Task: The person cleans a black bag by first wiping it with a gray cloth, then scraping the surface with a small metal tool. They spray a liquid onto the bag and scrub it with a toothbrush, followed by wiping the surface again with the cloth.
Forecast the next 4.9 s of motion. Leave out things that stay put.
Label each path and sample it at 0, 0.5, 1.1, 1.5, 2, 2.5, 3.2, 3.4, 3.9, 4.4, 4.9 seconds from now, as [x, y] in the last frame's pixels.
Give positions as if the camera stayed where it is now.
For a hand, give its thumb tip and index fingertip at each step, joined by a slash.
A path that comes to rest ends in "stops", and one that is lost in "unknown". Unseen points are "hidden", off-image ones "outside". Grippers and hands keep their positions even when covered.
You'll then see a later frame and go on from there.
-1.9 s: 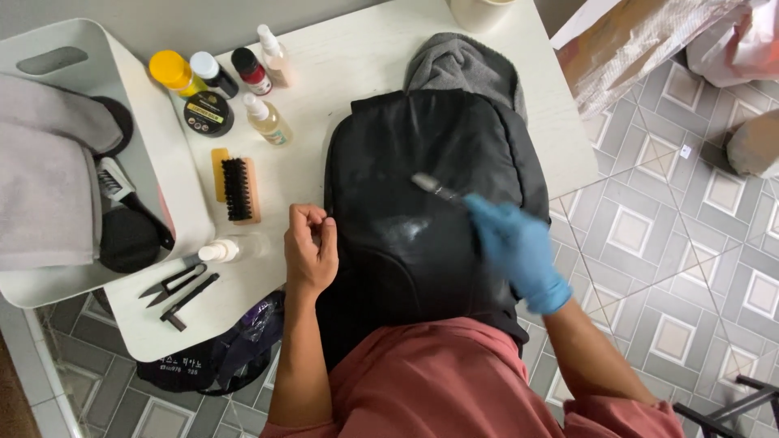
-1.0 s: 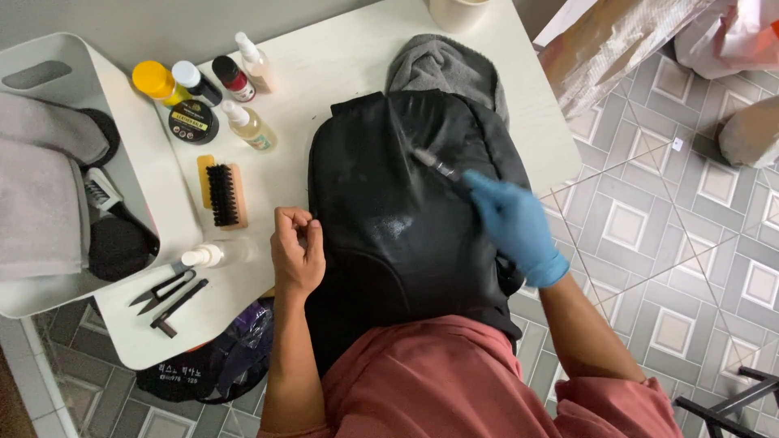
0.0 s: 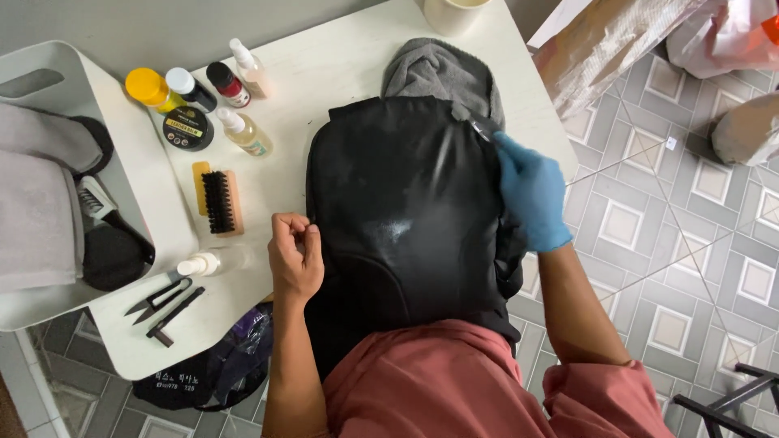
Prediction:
clear toothbrush: [480, 128] [457, 142] [451, 149] [496, 152] [453, 203] [431, 166] [282, 250] [298, 239] [295, 238] [292, 228] [314, 221]
dark gray cloth: [441, 71] [441, 71] [441, 71] [441, 71] [441, 71] [441, 71] [441, 71] [441, 71] [465, 69] [608, 100] [436, 171]
left hand: [307, 225]/[301, 232] [308, 226]/[302, 234] [308, 226]/[301, 233] [308, 224]/[301, 233] [306, 224]/[299, 233] [304, 224]/[295, 236] [309, 269]/[323, 280] [313, 275]/[316, 266] [315, 263]/[319, 257] [318, 248]/[315, 244] [330, 238]/[320, 228]
right hand: [498, 152]/[491, 132] [475, 167]/[470, 147] [472, 169]/[461, 152] [513, 178]/[505, 156] [475, 217]/[467, 200] [457, 198]/[444, 167] [430, 177]/[435, 136] [489, 78]/[522, 41] [521, 80]/[514, 73] [716, 144]/[689, 127] [391, 259]/[373, 241]

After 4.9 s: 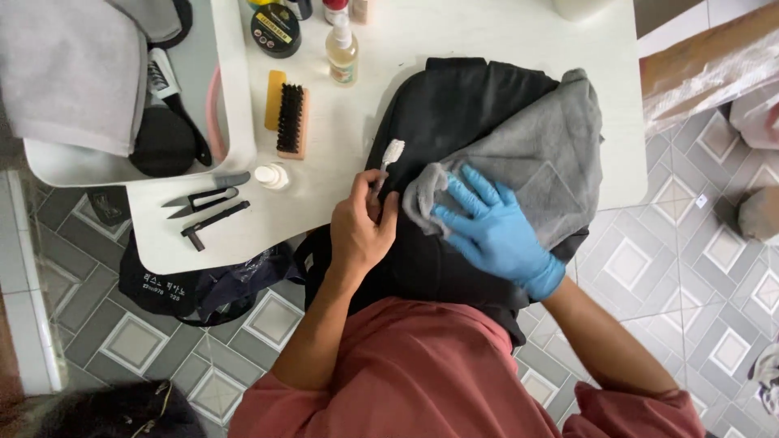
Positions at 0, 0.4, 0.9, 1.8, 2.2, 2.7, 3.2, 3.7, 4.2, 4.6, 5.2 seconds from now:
clear toothbrush: [383, 173] [395, 177] [377, 194] [386, 191] [378, 187] [386, 172] [379, 175] [383, 177] [379, 178] [378, 179] [365, 170]
dark gray cloth: [523, 158] [536, 141] [430, 175] [454, 121] [534, 86] [423, 157] [555, 47] [457, 176] [656, 81] [431, 149] [430, 122]
left hand: [396, 195]/[386, 182] [401, 191]/[390, 171] [386, 200]/[381, 184] [412, 214]/[374, 174] [402, 213]/[377, 178] [408, 194]/[388, 172] [409, 195]/[380, 165] [416, 200]/[380, 159] [416, 201]/[378, 161] [415, 200]/[382, 171] [408, 202]/[374, 190]
right hand: [446, 233]/[432, 211] [538, 114]/[536, 106] [426, 201]/[440, 161] [474, 70]/[480, 62] [593, 75]/[605, 67] [447, 185]/[435, 152] [562, 77]/[571, 39] [485, 203]/[482, 172] [640, 124]/[656, 135] [441, 157]/[437, 108] [487, 129]/[487, 87]

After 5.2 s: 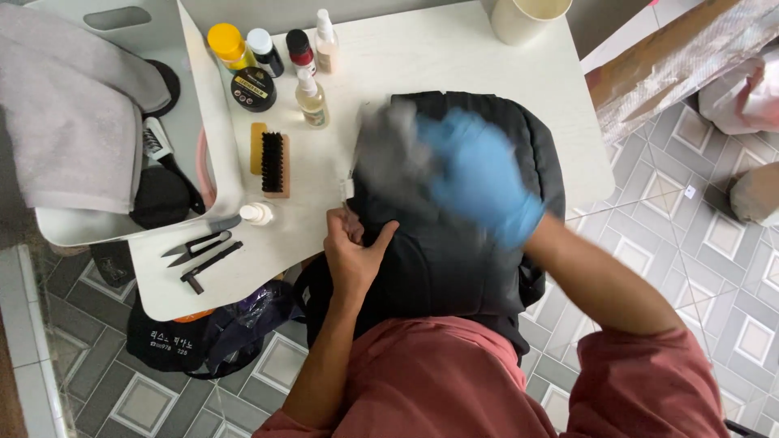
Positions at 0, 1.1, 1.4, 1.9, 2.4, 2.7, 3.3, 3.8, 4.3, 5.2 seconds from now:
clear toothbrush: [347, 202] [347, 208] [348, 215] [420, 209] [590, 13] [549, 10] [588, 34] [575, 48] [532, 211] [508, 223]
dark gray cloth: [399, 152] [415, 80] [421, 56] stops
left hand: [390, 226]/[356, 219] [389, 227]/[364, 229] [368, 229]/[395, 218] [434, 236]/[457, 202] [385, 211]/[378, 187] [386, 210]/[379, 185] [386, 210]/[379, 186] [388, 211]/[381, 188] [443, 222]/[403, 170] [450, 234]/[411, 172]

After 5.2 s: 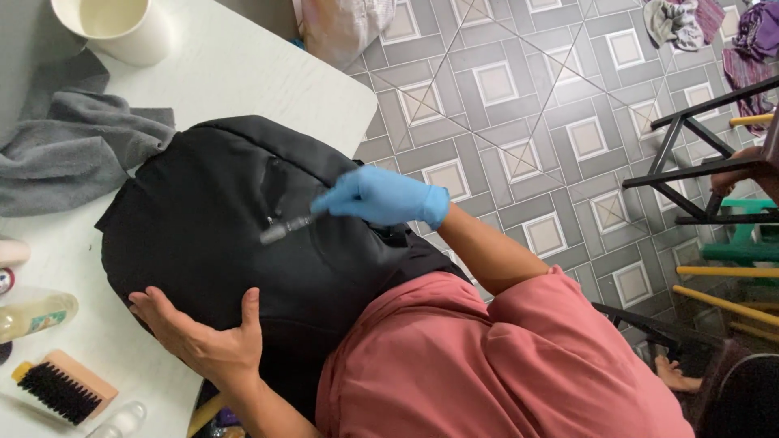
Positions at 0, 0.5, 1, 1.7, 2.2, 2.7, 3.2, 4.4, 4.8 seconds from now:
clear toothbrush: [297, 224] [287, 179] [299, 130] [253, 122] [286, 192] [273, 179] [263, 141] [243, 123] [211, 201]
right hand: [330, 201]/[310, 200] [322, 171]/[302, 164] [323, 122]/[313, 120] [285, 116]/[267, 110] [308, 174]/[293, 167] [301, 168]/[290, 166] [290, 150]/[288, 149] [265, 137]/[246, 124] [239, 169]/[222, 159]

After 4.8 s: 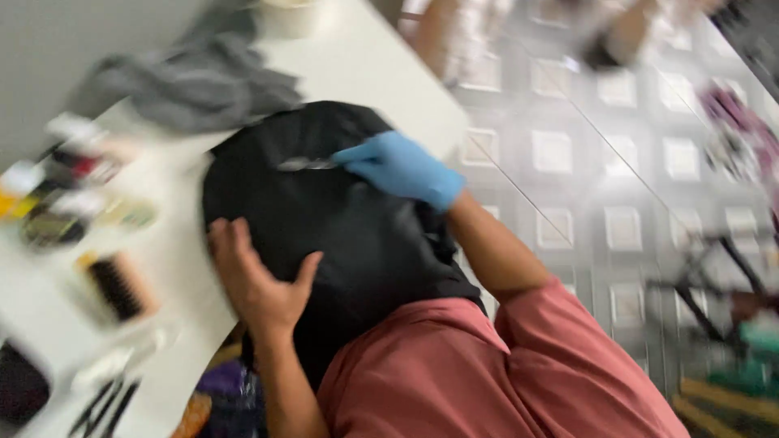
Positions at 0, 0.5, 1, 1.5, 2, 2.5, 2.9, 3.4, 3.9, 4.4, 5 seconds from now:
clear toothbrush: [313, 164] [327, 144] [331, 118] [332, 148] [384, 217] [391, 209] [408, 189] [400, 199] [416, 170] [404, 166] [400, 152]
right hand: [347, 145]/[335, 132] [363, 150]/[341, 143] [350, 140]/[342, 137] [345, 176]/[341, 174] [405, 203]/[393, 202] [413, 205]/[403, 198] [430, 199]/[419, 192] [422, 206]/[412, 194] [427, 196]/[423, 188] [420, 188]/[413, 177] [421, 171]/[412, 158]

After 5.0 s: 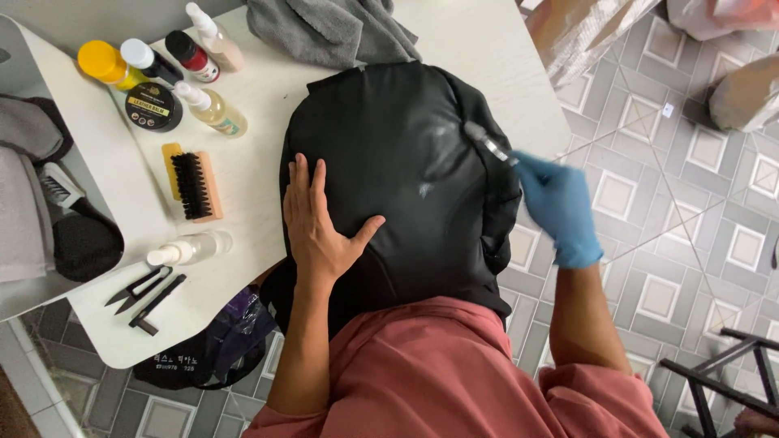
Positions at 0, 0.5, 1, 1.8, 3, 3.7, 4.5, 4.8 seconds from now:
clear toothbrush: [494, 147] [449, 170] [332, 212] [317, 157] outside [441, 49] [326, 171] [319, 162]
left hand: [387, 218]/[320, 159] [386, 218]/[318, 161] [361, 255]/[335, 220] [375, 268]/[367, 243] [376, 263]/[369, 239] stops
right hand: [509, 173]/[504, 157] [472, 189]/[462, 175] [367, 229]/[345, 215] [349, 169]/[341, 160] outside [459, 59]/[445, 48] [351, 174]/[346, 162] [343, 166]/[338, 155]

